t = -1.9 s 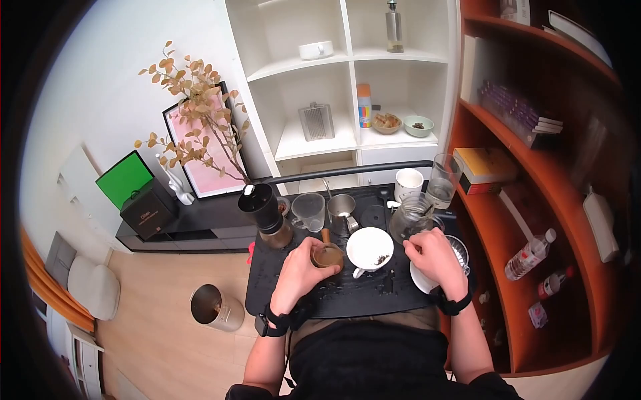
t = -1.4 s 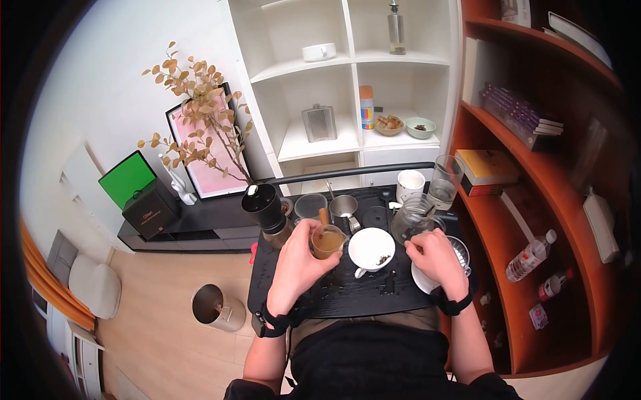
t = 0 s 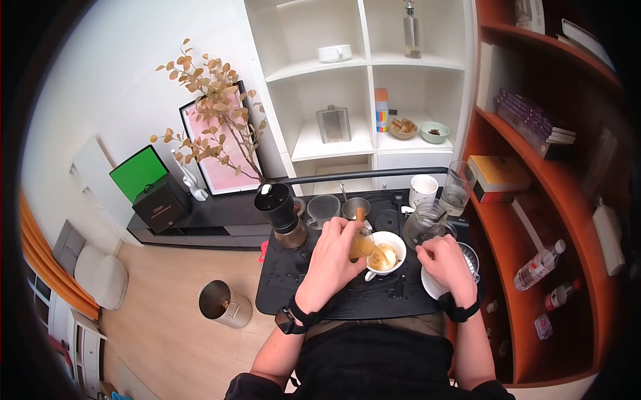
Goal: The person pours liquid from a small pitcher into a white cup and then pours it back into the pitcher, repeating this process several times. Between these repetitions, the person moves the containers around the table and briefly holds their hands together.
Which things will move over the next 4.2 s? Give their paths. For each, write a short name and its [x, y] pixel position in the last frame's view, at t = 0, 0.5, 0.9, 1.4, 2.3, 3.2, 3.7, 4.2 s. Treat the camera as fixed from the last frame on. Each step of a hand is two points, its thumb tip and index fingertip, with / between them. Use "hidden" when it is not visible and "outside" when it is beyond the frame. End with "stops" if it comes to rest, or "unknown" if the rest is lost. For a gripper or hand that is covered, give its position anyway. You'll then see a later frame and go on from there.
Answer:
small glass pitcher with wooden handle: [361, 245] [364, 246] [364, 245] [369, 243] [337, 258] [347, 257] stops
left hand: [361, 257]/[362, 225] [359, 257]/[367, 226] [356, 255]/[374, 224] [355, 253]/[377, 226] [347, 268]/[329, 247] [393, 278]/[363, 234] [395, 273]/[368, 227] [395, 272]/[373, 225]

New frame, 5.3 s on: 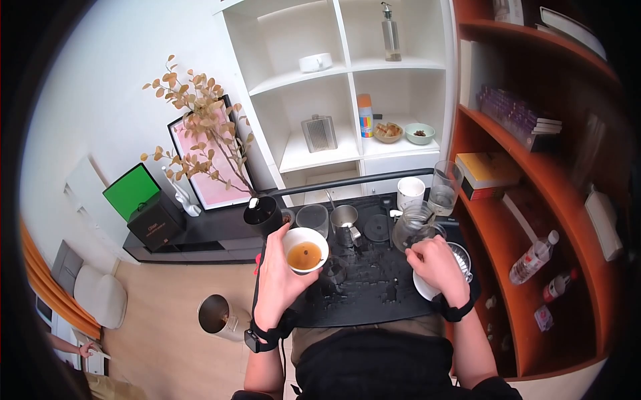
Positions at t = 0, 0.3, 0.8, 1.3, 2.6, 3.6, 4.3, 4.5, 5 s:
white cup with handle: [304, 251] [305, 256] [308, 256] [309, 256] [315, 255] [314, 249] [314, 251] [305, 249] [366, 259]
left hand: [316, 269]/[287, 224] [314, 273]/[292, 228] [312, 275]/[297, 227] [311, 277]/[300, 226] [311, 280]/[313, 224] [306, 266]/[332, 225] [310, 275]/[306, 218] [314, 270]/[289, 218] [375, 280]/[354, 232]

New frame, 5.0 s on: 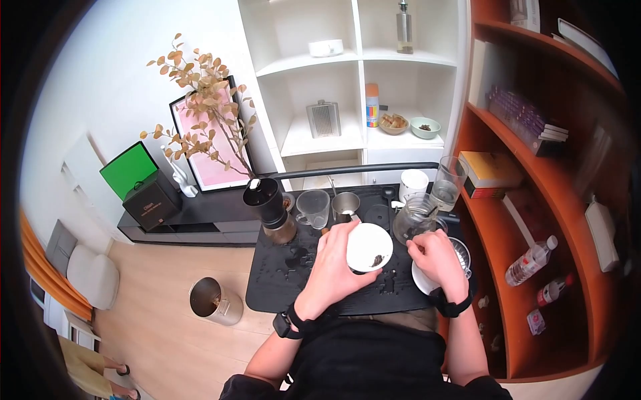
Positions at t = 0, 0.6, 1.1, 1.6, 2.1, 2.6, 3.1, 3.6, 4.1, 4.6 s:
small glass pitcher with wooden handle: [324, 240] [324, 240] [324, 240] [338, 255] [332, 247] [344, 239] [359, 241] [363, 243] [372, 236] [357, 231]
left hand: [375, 270]/[357, 219] [380, 277]/[363, 230] [333, 247]/[322, 224] [338, 271]/[326, 235] [334, 263]/[318, 235] [337, 256]/[326, 223] [344, 257]/[348, 223] [343, 256]/[362, 222] [351, 249]/[371, 225] [342, 251]/[349, 216]

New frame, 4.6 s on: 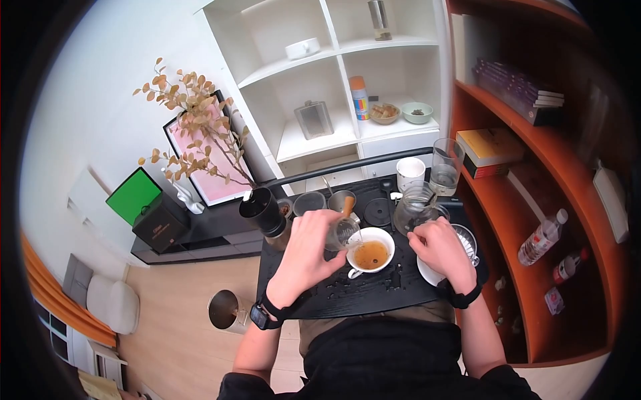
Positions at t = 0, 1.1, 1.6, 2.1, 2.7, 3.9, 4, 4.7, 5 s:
small glass pitcher with wooden handle: [345, 233] [329, 260] stops
white cup with handle: [371, 251] [371, 251] [371, 251] [375, 250] [326, 241] [297, 247] [299, 248] [304, 247] [305, 246]
left hand: [340, 252]/[341, 216] [343, 278]/[318, 241] [384, 274]/[352, 227] [386, 271]/[357, 223] [346, 260]/[300, 215] [307, 264]/[278, 221] [309, 265]/[281, 221] [304, 268]/[288, 219] [304, 269]/[291, 218]

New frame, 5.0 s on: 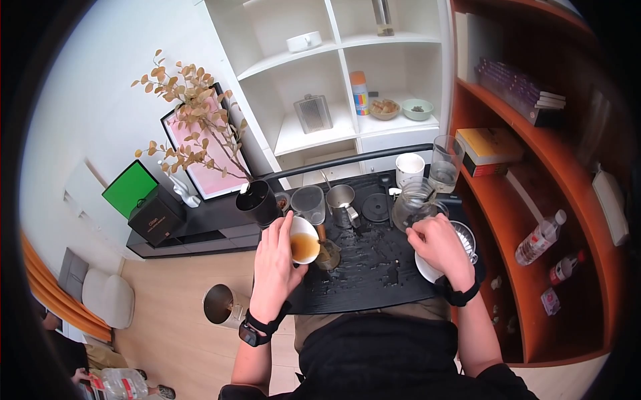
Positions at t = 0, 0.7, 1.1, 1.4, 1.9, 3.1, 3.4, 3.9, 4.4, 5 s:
white cup with handle: [302, 240] [308, 239] [311, 238] [314, 237] [317, 238] [370, 237] [369, 237] [363, 239] [362, 243] [356, 247]
left hand: [301, 264]/[289, 212] [301, 266]/[302, 210] [298, 265]/[305, 207] [296, 262]/[312, 207] [295, 257]/[319, 211] [377, 260]/[356, 207] [378, 258]/[356, 209] [375, 261]/[348, 213] [377, 268]/[343, 216] [335, 271]/[310, 240]

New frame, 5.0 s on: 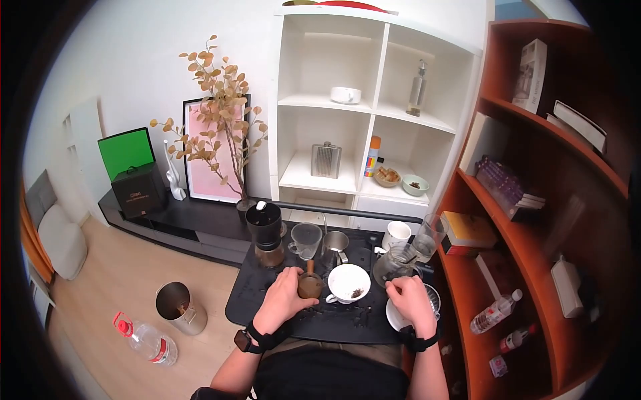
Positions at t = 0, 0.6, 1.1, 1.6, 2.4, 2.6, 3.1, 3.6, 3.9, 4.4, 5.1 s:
small glass pitcher with wooden handle: [309, 286] [306, 277] [322, 270] [328, 272] [337, 272] [346, 271] [343, 274] [322, 270] [307, 273] [310, 281] [314, 271]
left hand: [316, 302]/[301, 270] [315, 289]/[299, 269] [328, 282]/[316, 256] [331, 283]/[326, 254] [332, 282]/[338, 251] [335, 284]/[347, 258] [338, 285]/[349, 258] [325, 284]/[315, 255] [313, 284]/[298, 261] [315, 294]/[299, 272] [322, 281]/[318, 279]

